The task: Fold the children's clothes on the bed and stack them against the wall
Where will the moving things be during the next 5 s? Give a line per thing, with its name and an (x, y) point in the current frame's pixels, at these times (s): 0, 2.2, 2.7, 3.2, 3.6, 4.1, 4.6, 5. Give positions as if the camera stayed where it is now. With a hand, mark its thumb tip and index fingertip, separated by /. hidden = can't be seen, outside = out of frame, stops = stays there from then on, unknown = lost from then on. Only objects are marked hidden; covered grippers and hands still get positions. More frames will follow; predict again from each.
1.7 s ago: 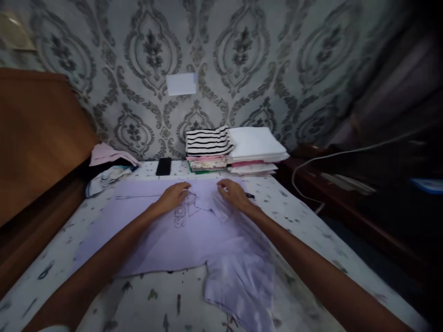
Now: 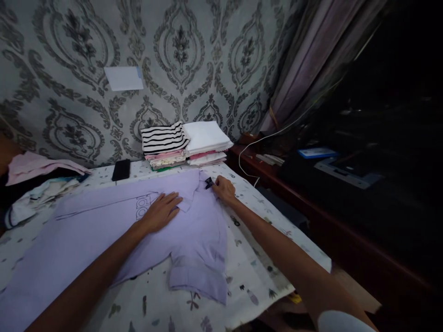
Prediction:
lavender T-shirt: (138, 229) (130, 208) (140, 206) (142, 204) (141, 206) (140, 207) (139, 205) (145, 204)
left hand: (178, 209)/(182, 200) (43, 225)/(41, 228) (167, 210)/(174, 205) (161, 185)/(159, 183) (159, 184)/(159, 183) (165, 210)/(167, 199) (161, 217)/(164, 203) (94, 222)/(100, 212)
right hand: (214, 185)/(213, 185) (208, 196)/(206, 190) (212, 194)/(208, 189) (215, 196)/(210, 189) (216, 198)/(211, 190) (221, 193)/(215, 189) (214, 200)/(211, 202) (202, 200)/(202, 202)

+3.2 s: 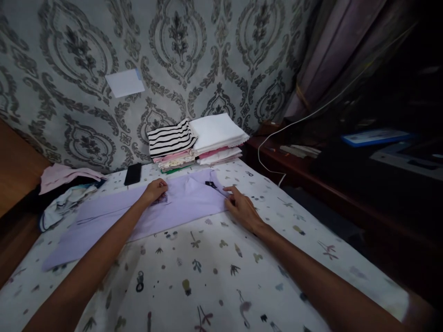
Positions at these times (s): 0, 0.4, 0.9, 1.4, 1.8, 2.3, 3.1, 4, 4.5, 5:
lavender T-shirt: (149, 210) (148, 213) (145, 214) (146, 212) (152, 210) (152, 208) (157, 207) (156, 205) (160, 205) (166, 204)
left hand: (170, 189)/(167, 187) (167, 188)/(167, 187) (171, 217)/(174, 205) (168, 224)/(172, 209) (105, 228)/(112, 218) (83, 225)/(84, 226) (105, 223)/(107, 210) (74, 227)/(69, 229) (86, 216)/(79, 221) (100, 193)/(101, 191)
right hand: (227, 200)/(222, 192) (229, 202)/(223, 194) (234, 197)/(227, 192) (226, 205)/(224, 206) (212, 205)/(213, 207) (139, 211)/(137, 209) (134, 214)/(132, 210) (135, 214)/(132, 211) (135, 214)/(132, 212) (145, 185)/(138, 188)

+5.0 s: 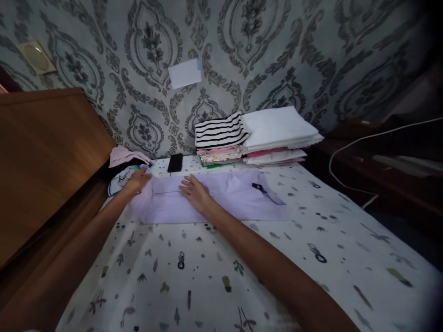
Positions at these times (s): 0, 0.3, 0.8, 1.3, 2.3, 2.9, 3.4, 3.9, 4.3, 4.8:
lavender T-shirt: (206, 197) (221, 196) stops
left hand: (152, 175)/(151, 174) (189, 174)/(185, 178) (191, 205)/(191, 191) (193, 205)/(192, 191) (195, 219)/(197, 216) (198, 209)/(202, 208) (200, 209)/(202, 206) (184, 194)/(182, 185) (175, 181)/(174, 174) (172, 176)/(173, 176)
right hand: (190, 175)/(182, 177) (201, 175)/(190, 177) (193, 188)/(190, 175) (200, 186)/(198, 173) (205, 173)/(205, 173) (202, 166)/(200, 165) (200, 173)/(198, 167) (192, 189)/(196, 181) stops

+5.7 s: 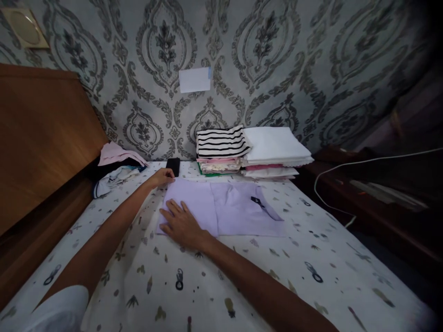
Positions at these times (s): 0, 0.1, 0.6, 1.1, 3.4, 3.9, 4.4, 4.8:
lavender T-shirt: (217, 207) (217, 207) (218, 207) (214, 206) (253, 209) (251, 207) stops
left hand: (176, 181)/(173, 179) (177, 180)/(173, 178) (180, 175)/(177, 178) (165, 202)/(166, 196) (237, 184)/(233, 183) (262, 200)/(254, 189) (272, 203)/(261, 191) (265, 205)/(258, 195)
right hand: (160, 226)/(159, 210) (159, 227)/(159, 211) (160, 227)/(156, 215) (170, 193)/(171, 185) unknown

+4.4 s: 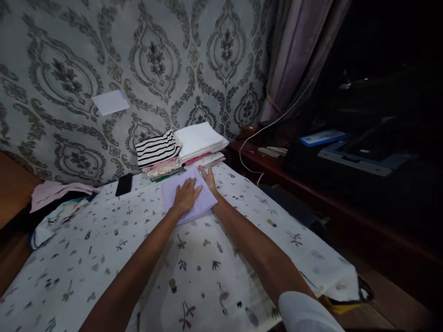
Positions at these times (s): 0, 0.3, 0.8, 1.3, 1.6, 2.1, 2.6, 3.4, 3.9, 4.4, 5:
lavender T-shirt: (188, 196) (189, 198) (188, 199) (187, 199) (187, 198) (190, 213) (182, 225) (182, 227) (183, 227) (188, 224) (189, 222)
left hand: (200, 187)/(196, 180) (198, 190)/(195, 184) (178, 181)/(178, 178) (166, 181)/(165, 182) (167, 195)/(166, 199) (164, 221)/(160, 213) (158, 268)/(154, 273) (158, 274)/(155, 285) (159, 277)/(158, 286) (162, 201)/(160, 202) (168, 197)/(161, 199)

